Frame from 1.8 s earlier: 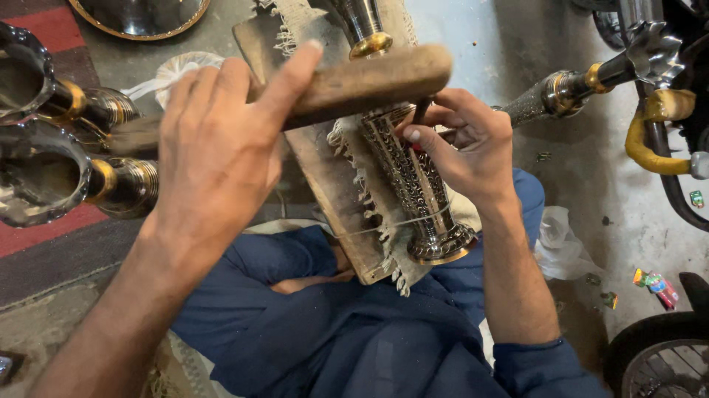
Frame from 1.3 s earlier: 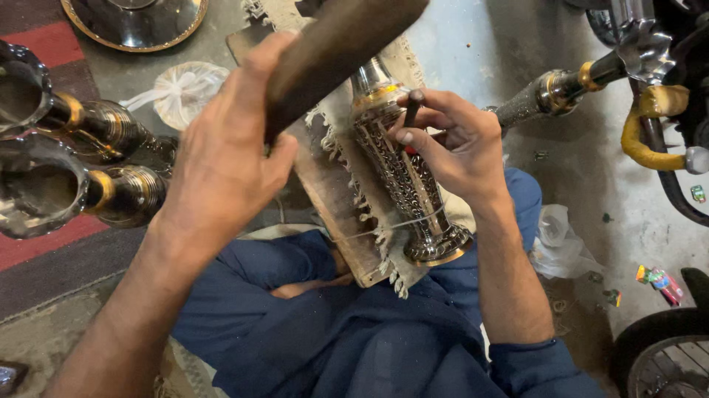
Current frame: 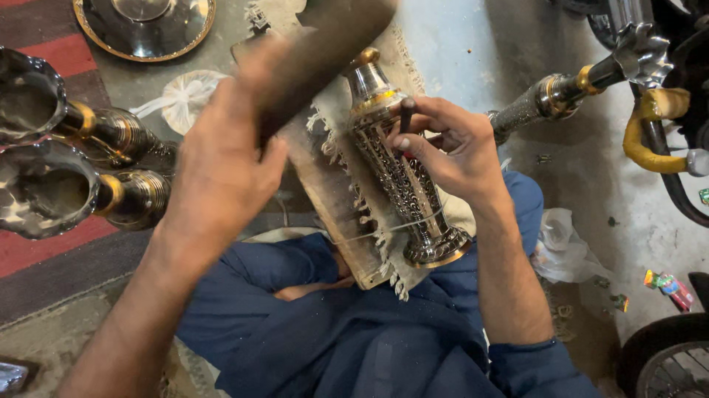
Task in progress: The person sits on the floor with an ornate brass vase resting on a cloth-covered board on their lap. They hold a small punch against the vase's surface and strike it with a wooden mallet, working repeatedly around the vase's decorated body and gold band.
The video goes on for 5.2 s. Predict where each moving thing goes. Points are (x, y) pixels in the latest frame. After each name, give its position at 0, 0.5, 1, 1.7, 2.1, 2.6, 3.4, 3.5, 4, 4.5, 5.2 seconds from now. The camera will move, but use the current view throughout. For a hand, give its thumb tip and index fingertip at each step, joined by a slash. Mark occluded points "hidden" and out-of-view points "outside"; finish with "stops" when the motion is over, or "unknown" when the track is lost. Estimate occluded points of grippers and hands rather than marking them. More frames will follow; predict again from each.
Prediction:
wooden mallet stick: (286, 88) (266, 154) (292, 142) (277, 120) (267, 121) (279, 104) (267, 115) (267, 132) (270, 114) (262, 87) (265, 172)
small metal punch: (405, 124) (404, 118) (398, 126) (394, 128) (392, 126) (390, 128) (387, 128) (388, 128) (411, 123) (408, 128) (397, 118)
left hand: (273, 138)/(284, 60) (317, 197)/(289, 148) (281, 191)/(273, 121) (260, 159)/(278, 71) (258, 149)/(276, 69) (273, 154)/(273, 66) (257, 158)/(273, 73) (257, 158)/(274, 77) (265, 161)/(270, 78) (271, 106)/(329, 23) (320, 203)/(297, 159)
right hand: (403, 141)/(399, 107) (405, 135)/(398, 96) (396, 143)/(393, 106) (393, 145)/(388, 104) (392, 144)/(384, 108) (391, 144)/(384, 110) (391, 143)/(383, 104) (392, 144)/(385, 101) (404, 143)/(408, 107) (399, 145)/(411, 105) (399, 133)/(391, 96)

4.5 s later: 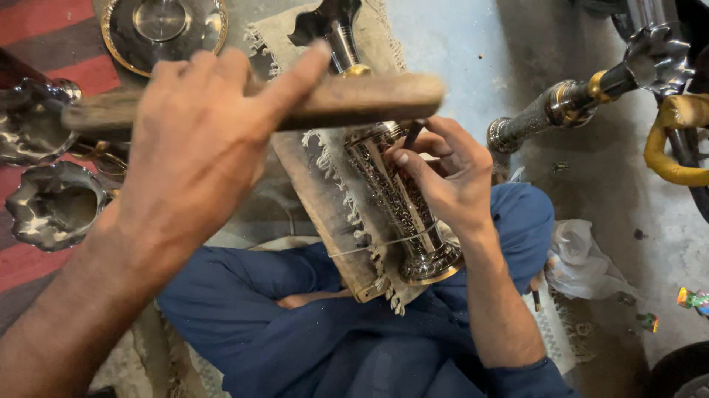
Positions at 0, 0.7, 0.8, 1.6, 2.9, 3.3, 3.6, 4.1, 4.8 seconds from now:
wooden mallet stick: (255, 107) (266, 184) (251, 194) (259, 148) (260, 147) (269, 150) (246, 140) (266, 154) (252, 136)
small metal punch: (409, 139) (396, 131) (386, 131) (373, 133) (369, 134) (370, 135) (368, 136) (369, 139) (383, 134)
left hand: (266, 124)/(316, 45) (321, 215)/(297, 172) (319, 219)/(296, 181) (259, 194)/(237, 131) (255, 176)/(256, 101) (259, 180)/(255, 101) (256, 179)/(249, 103) (250, 180)/(245, 102) (251, 165)/(260, 89)
right hand: (400, 157)/(412, 117) (398, 146)/(389, 109) (391, 148)/(375, 113) (377, 150)/(362, 112) (375, 150)/(360, 114) (376, 151)/(360, 115) (377, 152)/(360, 114) (378, 154)/(360, 116) (388, 149)/(381, 110)

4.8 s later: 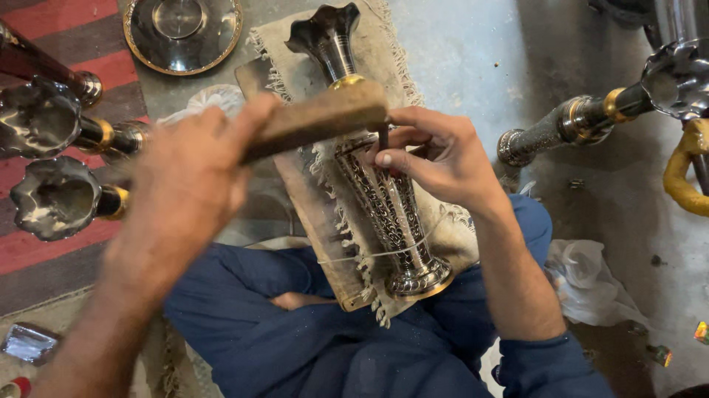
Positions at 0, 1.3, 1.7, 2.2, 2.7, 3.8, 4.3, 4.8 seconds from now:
wooden mallet stick: (249, 137) (255, 197) (247, 179) (260, 173) (228, 163) (224, 164) (266, 173) (244, 162)
small metal punch: (383, 142) (352, 139) (351, 136) (351, 139) (352, 136) (351, 141) stops
left hand: (248, 165)/(258, 91) (284, 232)/(259, 210) (271, 218)/(227, 168) (267, 207)/(232, 146) (265, 205)/(230, 144) (259, 200)/(221, 144) (251, 206)/(241, 142) (251, 202)/(217, 149)
right hand: (387, 157)/(382, 117) (367, 158)/(343, 124) (363, 155)/(338, 122) (367, 155)/(346, 122) (365, 151)/(342, 118) (367, 155)/(341, 125) stops

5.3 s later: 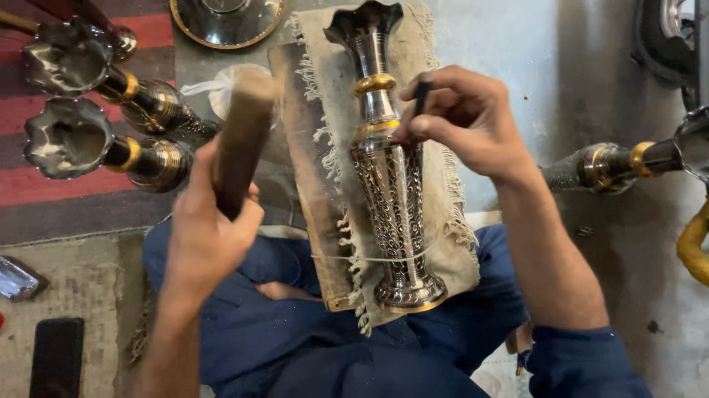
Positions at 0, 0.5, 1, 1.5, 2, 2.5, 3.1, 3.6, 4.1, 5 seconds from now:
wooden mallet stick: (238, 155) (237, 192) (254, 192) (271, 177) (241, 170) (275, 175) (276, 170) (267, 177) (252, 176) (251, 184)
small metal punch: (419, 105) (352, 146) (350, 142) (350, 141) (350, 140) (350, 141) (348, 142) (347, 143) (352, 139) (413, 91)
left hand: (251, 198)/(231, 142) (293, 235)/(262, 192) (280, 224)/(250, 197) (279, 215)/(240, 162) (280, 209)/(231, 156) (277, 211)/(250, 151) (272, 208)/(242, 162) (270, 210)/(238, 168) (268, 215)/(244, 171) (259, 223)/(235, 171)
right hand: (409, 127)/(403, 93) (374, 162)/(348, 140) (371, 160)/(344, 133) (371, 162)/(344, 135) (370, 161)/(343, 133) (366, 162)/(337, 132) (366, 163)/(336, 135) (370, 165)/(338, 135) (372, 160)/(345, 134) (415, 103)/(406, 75)

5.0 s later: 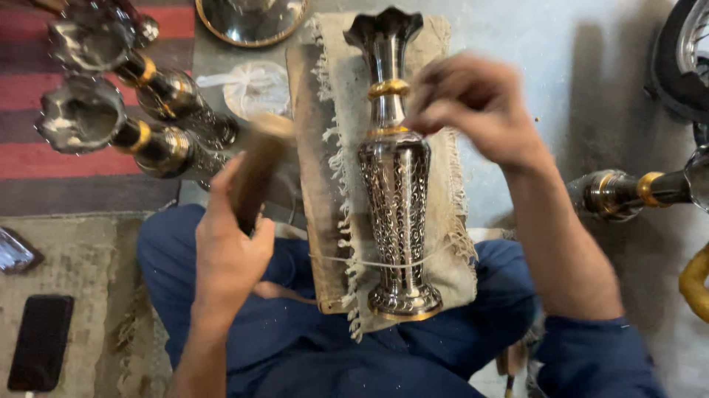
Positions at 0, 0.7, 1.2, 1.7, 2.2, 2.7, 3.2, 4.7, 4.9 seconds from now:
wooden mallet stick: (255, 179) (297, 178) (274, 93) (304, 65) (270, 70) (275, 53) (329, 38) (302, 108) (292, 146)
small metal punch: (424, 102) (446, 136) (448, 133) (445, 131) (442, 133) (442, 131) (438, 131) (468, 130) (443, 128)
left hand: (259, 219)/(240, 165) (311, 220)/(298, 171) (272, 120)/(317, 38) (303, 86)/(373, 14) (303, 91)/(373, 8) (297, 82)/outside (304, 76)/outside (299, 174)/(292, 116) (325, 191)/(312, 144)
right hand: (425, 114)/(418, 86) (430, 148)/(449, 114) (431, 146)/(452, 114) (425, 142)/(451, 113) (423, 144)/(448, 112) (426, 146)/(445, 114) (422, 146)/(440, 115) (451, 142)/(478, 109) (425, 143)/(444, 109)

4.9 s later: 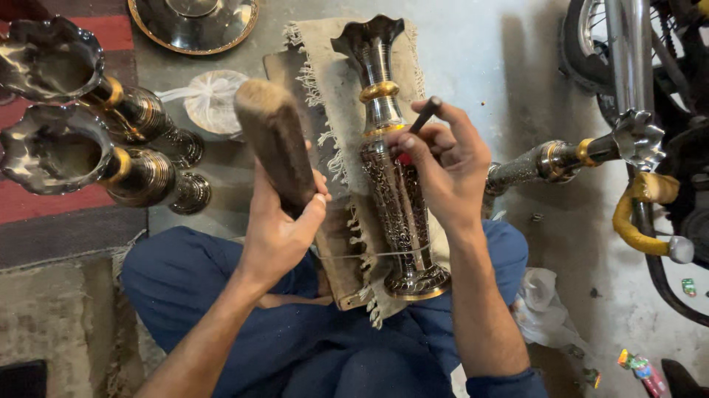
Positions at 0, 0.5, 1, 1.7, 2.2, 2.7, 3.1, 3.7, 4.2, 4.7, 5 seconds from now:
wooden mallet stick: (282, 155) (277, 124) (298, 107) (252, 111) (283, 97) (279, 94) (293, 79) (302, 111) (284, 174) (283, 136) (294, 128)
small metal punch: (421, 121) (422, 129) (423, 126) (419, 128) (420, 126) (418, 126) (423, 120) (468, 112) (410, 130) stops
left hand: (321, 195)/(302, 150) (265, 155)/(294, 67) (283, 131)/(334, 41) (278, 115)/(319, 46) (270, 120)/(320, 39) (264, 114)/(320, 36) (275, 109)/(322, 26) (276, 164)/(286, 85) (324, 216)/(305, 172) (273, 171)/(277, 96) (281, 160)/(302, 78)
right hand: (407, 135)/(420, 103) (409, 139)/(430, 108) (408, 138)/(431, 104) (407, 138)/(425, 105) (406, 138)/(421, 104) (406, 139)/(420, 102) (407, 135)/(424, 102) (459, 117)/(468, 93) (402, 144)/(408, 102) (404, 145)/(411, 108) (401, 145)/(411, 109)

